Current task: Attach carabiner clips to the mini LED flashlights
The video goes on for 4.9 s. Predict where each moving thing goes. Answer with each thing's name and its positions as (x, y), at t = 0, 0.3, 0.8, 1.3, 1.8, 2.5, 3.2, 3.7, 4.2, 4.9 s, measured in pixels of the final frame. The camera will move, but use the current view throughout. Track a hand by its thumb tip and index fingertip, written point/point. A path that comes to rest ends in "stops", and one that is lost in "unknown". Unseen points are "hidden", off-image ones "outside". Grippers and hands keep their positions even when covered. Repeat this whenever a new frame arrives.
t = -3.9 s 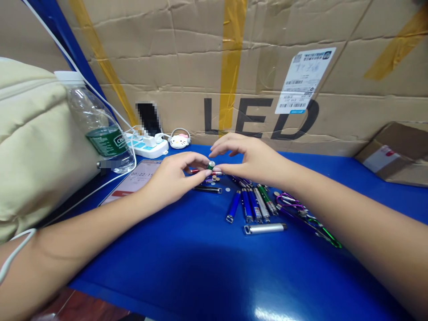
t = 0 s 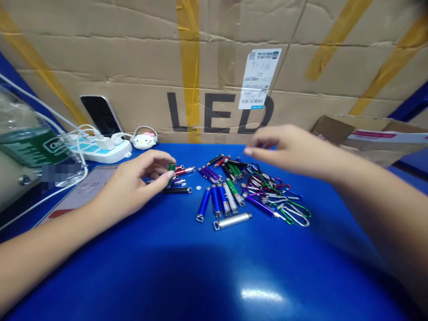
green mini flashlight: (171, 168) (175, 173) (188, 195) (194, 229) (192, 235) (192, 239) (192, 244) hidden hidden (191, 238)
silver flashlight end cap: hidden hidden (248, 188) (212, 228) (211, 240) (218, 256) (212, 246) (212, 257) (212, 248) (211, 239)
left hand: (175, 175)/(173, 163) (178, 178)/(174, 169) (188, 201)/(193, 190) (193, 230)/(212, 229) (201, 240)/(218, 237) (205, 252)/(216, 256) (203, 246)/(215, 248) (205, 243)/(212, 250) unknown
right hand: (246, 152)/(250, 157) (269, 193)/(267, 194) (253, 190)/(251, 192) (222, 229)/(218, 230) (225, 239)/(227, 255) (220, 254)/(226, 266) (229, 255)/(219, 260) (228, 251)/(224, 268) (219, 230)/(220, 243) (232, 251)/(218, 249)

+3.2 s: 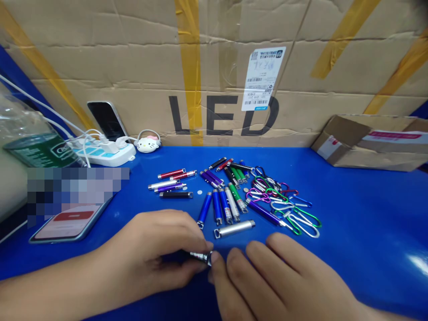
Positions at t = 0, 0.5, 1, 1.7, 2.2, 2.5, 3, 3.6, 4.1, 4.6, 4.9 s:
green mini flashlight: (187, 255) hidden hidden (187, 249) (187, 247) (192, 250) (201, 254) (201, 249) (196, 246) (192, 244) (189, 242)
silver flashlight end cap: (209, 259) (208, 271) (208, 261) (208, 250) (208, 249) (210, 256) (208, 256) (209, 248) (208, 259) (208, 251) (209, 246)
right hand: (226, 270)/(216, 274) (224, 266)/(221, 284) (216, 241)/(218, 254) (229, 266)/(216, 262) (217, 251)/(225, 263) (213, 259)/(216, 271) (220, 256)/(220, 262) (211, 252)/(225, 260) (221, 255)/(218, 261) (214, 246)/(218, 271) (219, 242)/(225, 254)

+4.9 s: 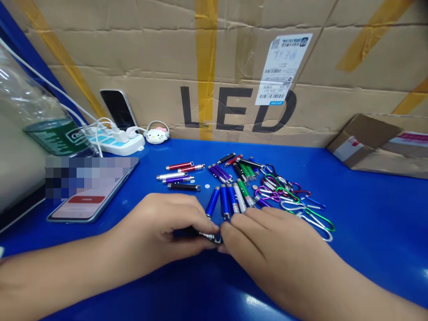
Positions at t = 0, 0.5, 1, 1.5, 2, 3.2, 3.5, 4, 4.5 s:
green mini flashlight: (198, 233) (195, 232) (199, 216) (191, 197) (191, 198) (201, 199) (212, 205) (210, 200) (161, 148)
silver flashlight end cap: (217, 239) (216, 237) (217, 218) (204, 198) (206, 197) (215, 195) (201, 179) (184, 159) (171, 144)
green carabiner clip: hidden hidden hidden hidden (262, 190) (227, 193) (225, 194) (224, 192) (173, 148)
left hand: (210, 237)/(217, 237) (213, 239)/(218, 234) (205, 220)/(215, 214) (196, 202)/(203, 196) (198, 203)/(205, 198) (216, 201)/(211, 216) (223, 208)/(207, 229) (217, 192)/(217, 216) (172, 147)/(175, 146)
right hand: (229, 236)/(234, 249) (232, 235)/(233, 253) (251, 213)/(253, 222) unknown

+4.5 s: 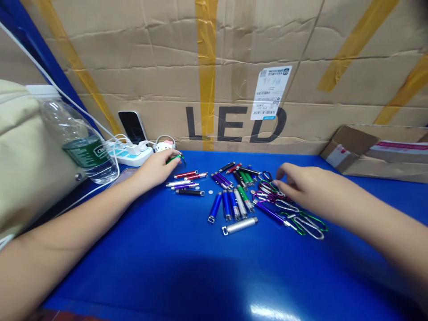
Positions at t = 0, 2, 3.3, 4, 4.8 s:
green mini flashlight: (171, 160) (176, 172) stops
green carabiner clip: (182, 160) (189, 164) stops
silver mini flashlight: (240, 226) hidden (211, 160) (189, 166) (189, 167)
silver carabiner clip: hidden (269, 180) (225, 161) (199, 167) (203, 168)
left hand: (180, 159)/(182, 157) (244, 223)/(242, 230) (218, 163)/(217, 167) (189, 162)/(192, 157) (268, 182)/(257, 194)
right hand: (277, 182)/(280, 183) (267, 187)/(276, 199) (258, 186)/(262, 187) (264, 189)/(263, 189) (265, 196)/(270, 196)

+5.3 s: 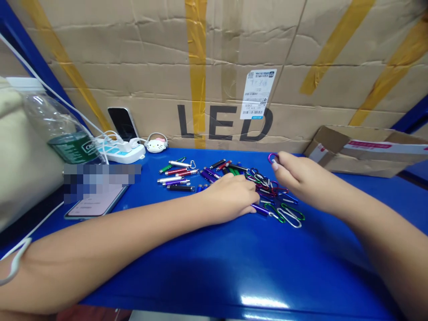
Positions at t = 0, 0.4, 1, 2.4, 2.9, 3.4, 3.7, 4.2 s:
purple mini flashlight: (259, 210) (244, 178) (243, 173) hidden hidden hidden (187, 160) (187, 160)
purple carabiner clip: (273, 159) (261, 169) (259, 169) hidden hidden hidden (198, 155) (198, 155)
purple mini flashlight: hidden hidden hidden hidden hidden (213, 180) (228, 177) (235, 175)
left hand: (255, 210)/(251, 205) (244, 185)/(239, 181) (243, 181)/(237, 178) (227, 173)/(225, 173) (220, 173)/(224, 173) (214, 181)/(214, 178) (233, 180)/(235, 178) (240, 181)/(242, 177)
right hand: (270, 164)/(279, 174) (259, 175)/(267, 186) (258, 180)/(266, 188) (260, 179)/(262, 182) (259, 179)/(260, 181) (252, 173)/(260, 181) (250, 175)/(259, 192) (250, 176)/(263, 191)

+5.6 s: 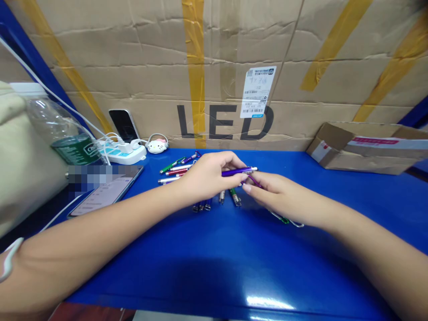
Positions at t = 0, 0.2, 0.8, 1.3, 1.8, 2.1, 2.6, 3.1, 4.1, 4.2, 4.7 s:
purple mini flashlight: (238, 171) (233, 164) (233, 174) (232, 174) (235, 172) (216, 154) (187, 153) (181, 154) stops
purple carabiner clip: (253, 181) (248, 175) (259, 163) (254, 166) (251, 165) (230, 158) (196, 156) stops
purple mini flashlight: hidden hidden hidden hidden hidden (213, 175) (213, 175) (213, 175) (229, 163) (229, 162) (232, 169)
left hand: (246, 178)/(246, 172) (242, 169)/(242, 165) (241, 179)/(239, 175) (241, 178)/(241, 174) (240, 175)/(237, 173) (225, 156)/(222, 154) (192, 154)/(190, 153) (210, 176)/(214, 176) (244, 170)/(238, 175) (243, 168)/(237, 175) (247, 173)/(236, 181)
right hand: (243, 186)/(254, 198) (245, 183)/(252, 183) (256, 169)/(261, 178) (254, 175)/(258, 179) (252, 176)/(256, 177) (251, 172)/(255, 174) (273, 176)/(269, 178) (271, 189)/(271, 193) (244, 177)/(246, 179) (242, 181)/(247, 182) (250, 177)/(253, 180)

